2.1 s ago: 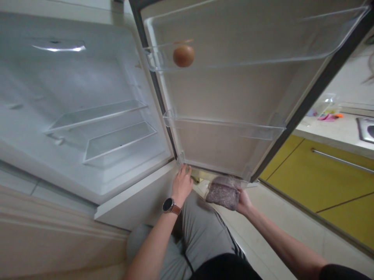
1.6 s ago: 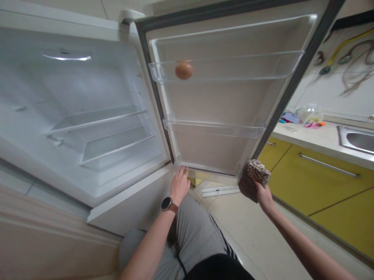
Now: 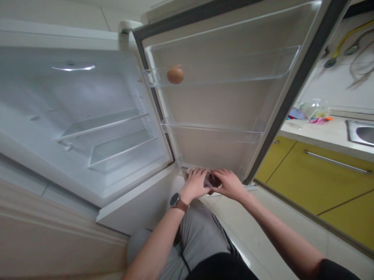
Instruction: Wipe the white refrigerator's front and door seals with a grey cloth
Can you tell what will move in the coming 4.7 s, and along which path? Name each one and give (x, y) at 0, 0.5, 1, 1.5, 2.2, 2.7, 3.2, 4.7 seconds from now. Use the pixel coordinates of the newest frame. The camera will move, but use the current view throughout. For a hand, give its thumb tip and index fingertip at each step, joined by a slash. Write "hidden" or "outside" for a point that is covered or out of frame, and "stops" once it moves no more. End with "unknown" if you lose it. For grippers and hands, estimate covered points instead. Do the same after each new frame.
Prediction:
grey patterned cloth: (210, 181) (205, 178) (179, 171) (165, 183) (169, 169) (195, 186) (193, 185) (200, 181)
left hand: (210, 186)/(210, 171) (209, 184)/(214, 175) (172, 181)/(178, 165) (164, 189)/(162, 186) (172, 167)/(171, 167) (187, 183)/(192, 181) (181, 184)/(189, 181) (207, 180)/(204, 183)
right hand: (211, 189)/(211, 176) (226, 181)/(228, 188) (224, 188)/(226, 195) (224, 187)/(226, 194) (223, 188)/(225, 195) (223, 188)/(223, 194) (221, 192)/(220, 196) (220, 193)/(219, 195)

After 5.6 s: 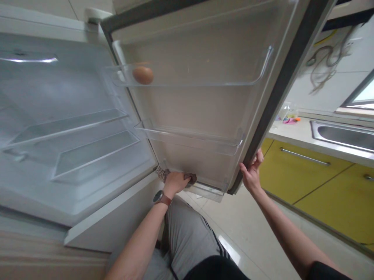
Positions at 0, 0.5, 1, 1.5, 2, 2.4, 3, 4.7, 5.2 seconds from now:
grey patterned cloth: (186, 179) (209, 188) (205, 189) (188, 176) (213, 190) (213, 194) (192, 184) (144, 199) (175, 187)
white refrigerator door with clear shelves: (193, 109) (189, 108) (186, 108) (183, 110) (183, 111) (184, 110) (183, 111) (189, 108) (188, 108)
left hand: (190, 178)/(186, 181) (221, 190)/(214, 192) (212, 188)/(205, 190) (190, 171)/(187, 173) (223, 188)/(217, 193) (222, 191)/(216, 195) (192, 180)/(192, 180) (141, 197)/(141, 192) (166, 185)/(169, 183)
right hand: (240, 163)/(258, 148) (241, 165)/(256, 153) (241, 167)/(255, 154) (240, 168)/(255, 157) stops

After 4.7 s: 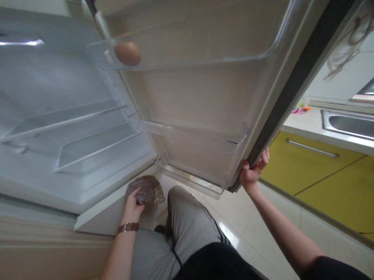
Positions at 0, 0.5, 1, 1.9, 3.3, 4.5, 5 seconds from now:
grey patterned cloth: (146, 190) (176, 179) (227, 209) (201, 173) (184, 178) (161, 169) (170, 160)
left hand: (143, 188)/(143, 184) (167, 177)/(170, 174) (214, 195)/(221, 196) (213, 189)/(210, 174) (185, 200)/(190, 193) (155, 162)/(157, 161) (180, 165)/(181, 162)

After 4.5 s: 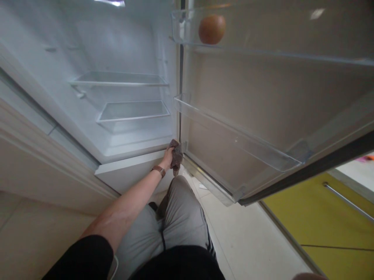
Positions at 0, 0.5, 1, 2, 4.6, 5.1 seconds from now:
grey patterned cloth: (176, 156) (188, 152) (213, 182) (208, 178) hidden (246, 199)
left hand: (174, 147)/(175, 147) (196, 159)/(198, 158) (215, 180)/(218, 173) (192, 163)/(194, 166) (196, 165)/(195, 167) (196, 164)/(195, 167)

